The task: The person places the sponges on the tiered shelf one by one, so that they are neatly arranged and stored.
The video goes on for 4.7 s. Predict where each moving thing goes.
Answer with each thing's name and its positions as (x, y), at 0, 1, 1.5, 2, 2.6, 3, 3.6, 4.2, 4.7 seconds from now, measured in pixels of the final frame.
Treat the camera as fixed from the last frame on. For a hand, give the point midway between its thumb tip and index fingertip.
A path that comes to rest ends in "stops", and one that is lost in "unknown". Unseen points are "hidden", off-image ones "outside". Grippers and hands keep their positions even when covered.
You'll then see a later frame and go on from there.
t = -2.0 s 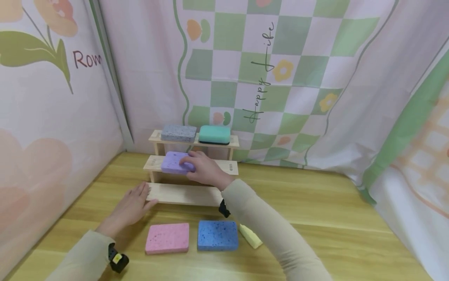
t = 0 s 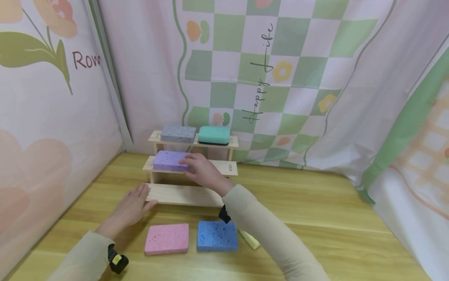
yellow sponge: (251, 239) (251, 239) (251, 239) (251, 239) (251, 239) (251, 239) (260, 229) (261, 229) (262, 225)
right hand: (191, 168) (223, 175) (240, 184) (253, 193) (264, 213) (268, 224) (271, 226) (273, 226) (274, 223)

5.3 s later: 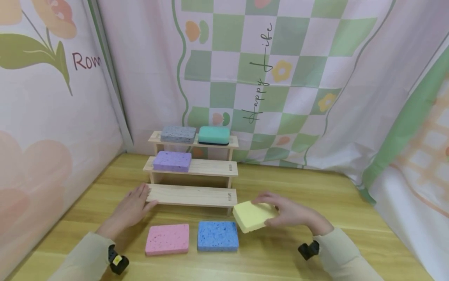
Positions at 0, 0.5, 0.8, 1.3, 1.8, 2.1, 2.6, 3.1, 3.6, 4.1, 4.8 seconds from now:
yellow sponge: (255, 215) (249, 194) (241, 191) (228, 181) (219, 170) (216, 166) (213, 163) stops
right hand: (268, 213) (262, 194) (253, 190) (241, 181) (232, 171) (229, 167) (226, 165) (225, 165) (224, 165) (225, 165) (231, 165)

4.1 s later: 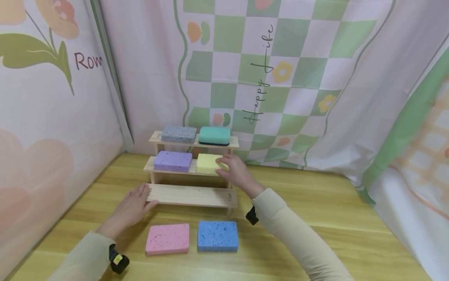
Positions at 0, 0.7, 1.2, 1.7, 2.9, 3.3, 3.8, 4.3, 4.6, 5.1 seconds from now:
blue sponge: (218, 236) (218, 236) (218, 236) (218, 236) (218, 236) (218, 236) (218, 236) (218, 234) (215, 229) (197, 215)
right hand: (225, 166) (231, 165) (232, 178) (230, 199) (231, 235) (232, 239) (233, 241) (234, 238) (231, 232) (214, 218)

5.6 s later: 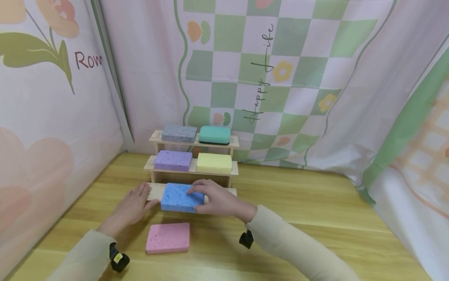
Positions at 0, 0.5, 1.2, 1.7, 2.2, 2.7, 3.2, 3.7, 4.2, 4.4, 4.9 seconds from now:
blue sponge: (183, 197) (176, 190) (176, 190) (176, 190) (175, 191) stops
right hand: (199, 201) (192, 194) (191, 193) stops

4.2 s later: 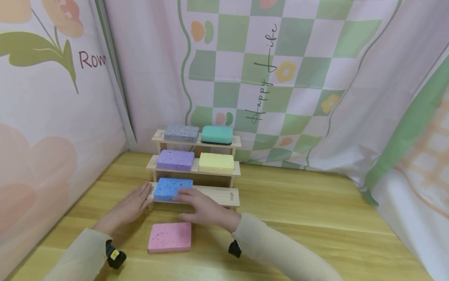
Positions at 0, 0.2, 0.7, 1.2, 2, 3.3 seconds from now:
pink sponge: (170, 237) (170, 237) (170, 237) (169, 238) (184, 225) (216, 192)
right hand: (185, 208) (185, 220) (187, 244) (189, 243) (206, 227) (232, 196)

